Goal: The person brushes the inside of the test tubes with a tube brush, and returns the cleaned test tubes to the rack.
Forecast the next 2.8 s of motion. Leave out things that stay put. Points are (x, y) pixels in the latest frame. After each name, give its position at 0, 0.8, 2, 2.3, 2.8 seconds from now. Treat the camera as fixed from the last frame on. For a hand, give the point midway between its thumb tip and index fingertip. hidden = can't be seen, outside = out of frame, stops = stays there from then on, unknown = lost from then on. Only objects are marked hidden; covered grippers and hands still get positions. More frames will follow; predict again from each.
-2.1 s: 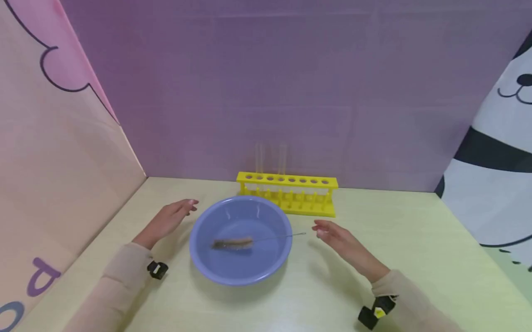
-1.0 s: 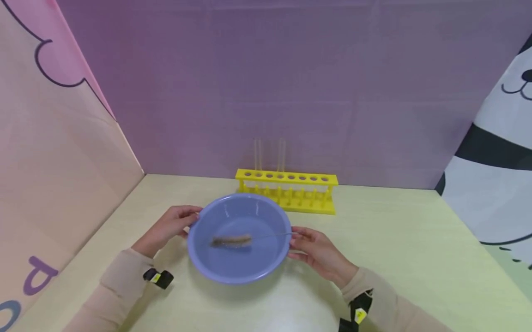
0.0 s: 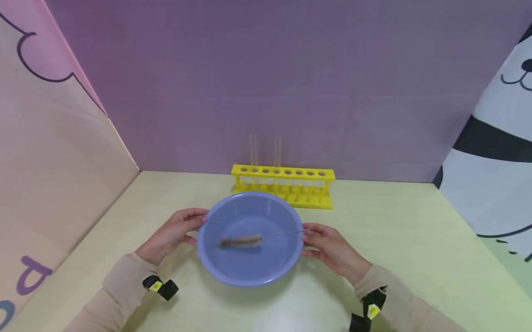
blue plastic basin: (250, 239) (270, 240) (286, 239) stops
wire tube brush with brown bristles: (258, 239) (258, 239) (258, 239) (258, 239) (291, 237)
left hand: (211, 218) (227, 218) (243, 219) (240, 214) (237, 187)
right hand: (301, 232) (319, 230) (336, 229) (340, 226) (340, 227)

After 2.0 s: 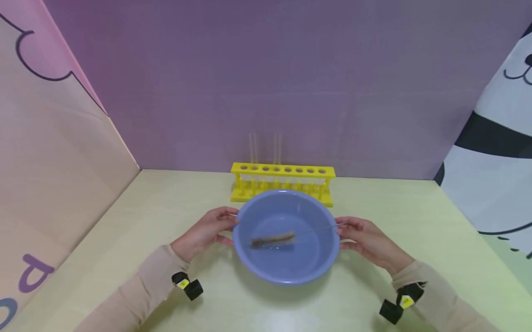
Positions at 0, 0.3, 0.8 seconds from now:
left hand: (242, 217) (240, 212) (237, 185)

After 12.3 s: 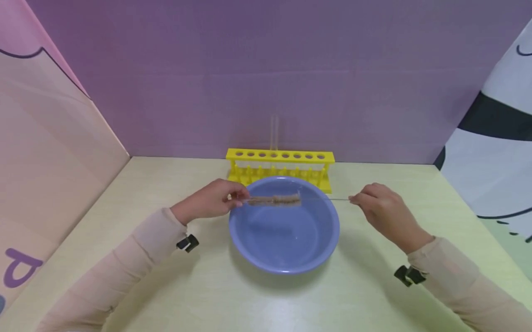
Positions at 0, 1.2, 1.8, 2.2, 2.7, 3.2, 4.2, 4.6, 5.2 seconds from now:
wire tube brush with brown bristles: (293, 200) (289, 201) (287, 200) (287, 201) (285, 201) (282, 200) (278, 202) (275, 202) (270, 206)
clear glass test tube: (234, 198) (235, 198) (236, 197) (238, 198) (238, 198) (238, 198) (241, 202) (241, 202) (245, 207)
left hand: (247, 203) (251, 203) (253, 203) (254, 203) (255, 203) (257, 202) (261, 203) (263, 203) (267, 209)
right hand: (355, 204) (347, 210) (345, 211) (344, 213) (343, 213) (341, 209) (336, 207) (334, 206) (330, 209)

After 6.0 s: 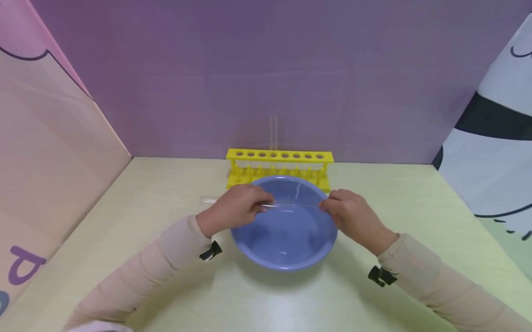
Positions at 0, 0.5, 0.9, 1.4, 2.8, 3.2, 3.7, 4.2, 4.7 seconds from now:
wire tube brush with brown bristles: (266, 205) (264, 203) (262, 202) (261, 202) (255, 205) stops
left hand: (271, 207) (273, 205) (275, 206) (278, 206) (281, 208) (283, 209) (282, 209) stops
right hand: (325, 211) (321, 210) (320, 211) (318, 212) stops

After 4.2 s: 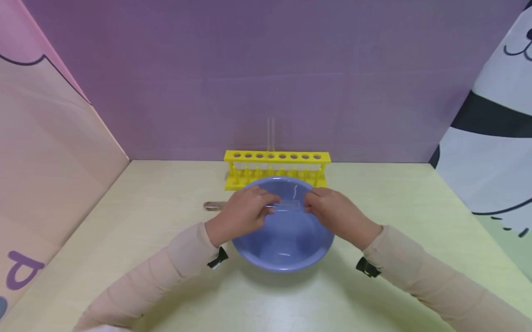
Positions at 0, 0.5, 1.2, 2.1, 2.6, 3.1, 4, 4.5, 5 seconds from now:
wire tube brush with brown bristles: (251, 206) (254, 205) (257, 208) (262, 210) (264, 210) (267, 211) (273, 209) (277, 208) (280, 209)
right hand: (309, 211) (312, 211) (316, 213) (321, 213) (322, 213) (324, 214) (331, 219) (336, 219) (338, 218)

